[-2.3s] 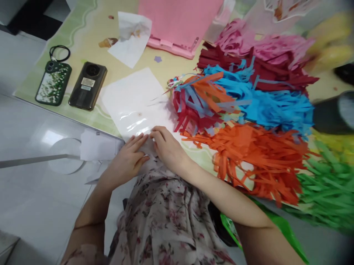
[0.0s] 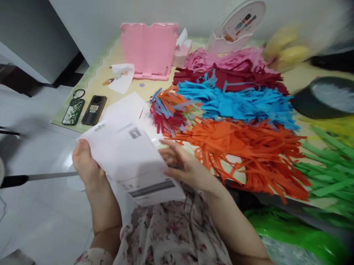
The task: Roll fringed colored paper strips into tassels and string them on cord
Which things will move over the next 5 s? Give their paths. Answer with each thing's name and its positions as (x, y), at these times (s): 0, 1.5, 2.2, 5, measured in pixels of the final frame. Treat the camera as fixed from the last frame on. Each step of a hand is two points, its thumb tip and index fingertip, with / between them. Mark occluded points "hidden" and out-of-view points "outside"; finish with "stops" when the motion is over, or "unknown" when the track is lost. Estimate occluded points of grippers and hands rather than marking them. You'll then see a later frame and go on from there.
white envelope printed with tassel picture: (133, 158) (135, 123) (136, 124) (143, 133)
bundle of multicolored paper tassels: (173, 112) (171, 158) (154, 155) hidden
left hand: (85, 137)/(96, 137) (140, 143)/(144, 134) (143, 143)/(148, 136) (149, 129)/(144, 114)
right hand: (160, 164)/(159, 140) (181, 166)/(163, 152) (156, 155)/(149, 146) (153, 147)/(148, 142)

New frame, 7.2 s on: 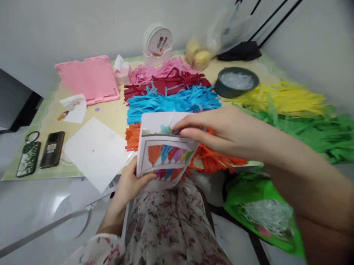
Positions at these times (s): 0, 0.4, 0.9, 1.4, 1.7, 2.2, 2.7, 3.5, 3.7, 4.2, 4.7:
white envelope printed with tassel picture: (165, 151) (181, 168) (176, 169) (163, 152) (167, 161) (165, 169) (166, 171) (168, 175) (169, 177) stops
left hand: (156, 174)/(149, 159) (169, 192)/(165, 172) (169, 180)/(165, 170) (153, 161)/(148, 158) (157, 168)/(148, 155) (141, 152)/(140, 147) (140, 152)/(141, 150) (143, 153)/(146, 151) (148, 155)/(148, 154) (154, 151)/(154, 149) (156, 153)/(156, 153)
right hand: (183, 133)/(180, 138) (173, 148)/(182, 166) (167, 155)/(166, 155) (171, 166)/(170, 155) (193, 143)/(201, 137) (187, 149)/(186, 145) (185, 149)/(186, 149) (187, 151)/(179, 149) (185, 152)/(179, 153) (182, 149)/(176, 149) (181, 151)/(175, 152)

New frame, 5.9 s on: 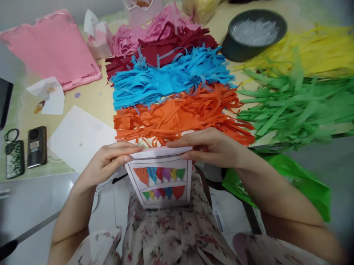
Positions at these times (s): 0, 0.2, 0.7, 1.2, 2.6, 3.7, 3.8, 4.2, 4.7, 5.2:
white envelope printed with tassel picture: (161, 177) (161, 177) (150, 180) (94, 202) (98, 204) (128, 183) (142, 182) (153, 176) (155, 177) (241, 193)
left hand: (132, 159)/(145, 149) (133, 164)/(146, 150) (134, 165)/(137, 160) (82, 209)/(84, 204) (97, 178)/(100, 178) (121, 156)/(123, 152) (133, 153)/(135, 149) (142, 150)/(145, 146) (145, 151)/(141, 149) (221, 185)/(236, 169)
right hand: (180, 157)/(165, 148) (179, 153)/(166, 149) (160, 160)/(153, 158) (108, 151)/(104, 151) (106, 157)/(103, 158) (127, 169)/(119, 157) (139, 160)/(134, 147) (151, 146)/(146, 137) (154, 151)/(147, 149) (248, 194)/(227, 183)

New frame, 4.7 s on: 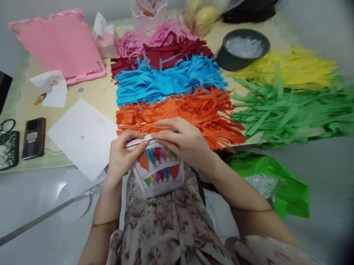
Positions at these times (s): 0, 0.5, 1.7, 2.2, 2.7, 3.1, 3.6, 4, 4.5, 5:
white envelope printed with tassel picture: (157, 165) (238, 176) hidden hidden hidden hidden hidden hidden hidden hidden
orange fringed paper sheet: hidden hidden (179, 111) (178, 111) (182, 112) (176, 113) (159, 89) outside (146, 110) (156, 87)
left hand: (148, 141)/(144, 139) (219, 171)/(232, 155) (174, 118)/(171, 112) (180, 113)/(178, 106) (179, 109)/(178, 109) (176, 108)/(176, 109) (136, 66)/(132, 67) outside (131, 99)/(135, 91) (130, 75)/(130, 69)
right hand: (157, 139)/(151, 139) (244, 175)/(225, 168) (188, 114)/(187, 115) (190, 108)/(186, 107) (192, 107)/(190, 104) (188, 130)/(183, 124) (187, 122)/(181, 113) (214, 96)/(206, 102) (160, 92)/(145, 87) (193, 70)/(175, 59)

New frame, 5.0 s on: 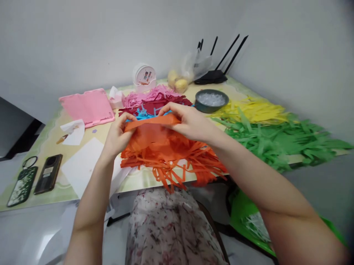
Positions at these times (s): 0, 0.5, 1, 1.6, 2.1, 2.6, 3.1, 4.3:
orange fringed paper sheet: (152, 134) (157, 134) (162, 138) (161, 142) (159, 141) (157, 139) (158, 138) (155, 139)
left hand: (135, 127)/(135, 125) (133, 143)/(139, 129) (150, 134)/(142, 137) (153, 135)/(144, 138) (146, 135)/(136, 140) (148, 135)/(138, 139) (148, 138)/(137, 139) (137, 138)/(141, 138)
right hand: (172, 126)/(161, 120) (181, 119)/(163, 124) (169, 127)/(158, 117) (161, 131)/(159, 129) (152, 135)/(153, 132) (160, 133)/(164, 133) (163, 134)/(172, 133) (172, 133)/(165, 137)

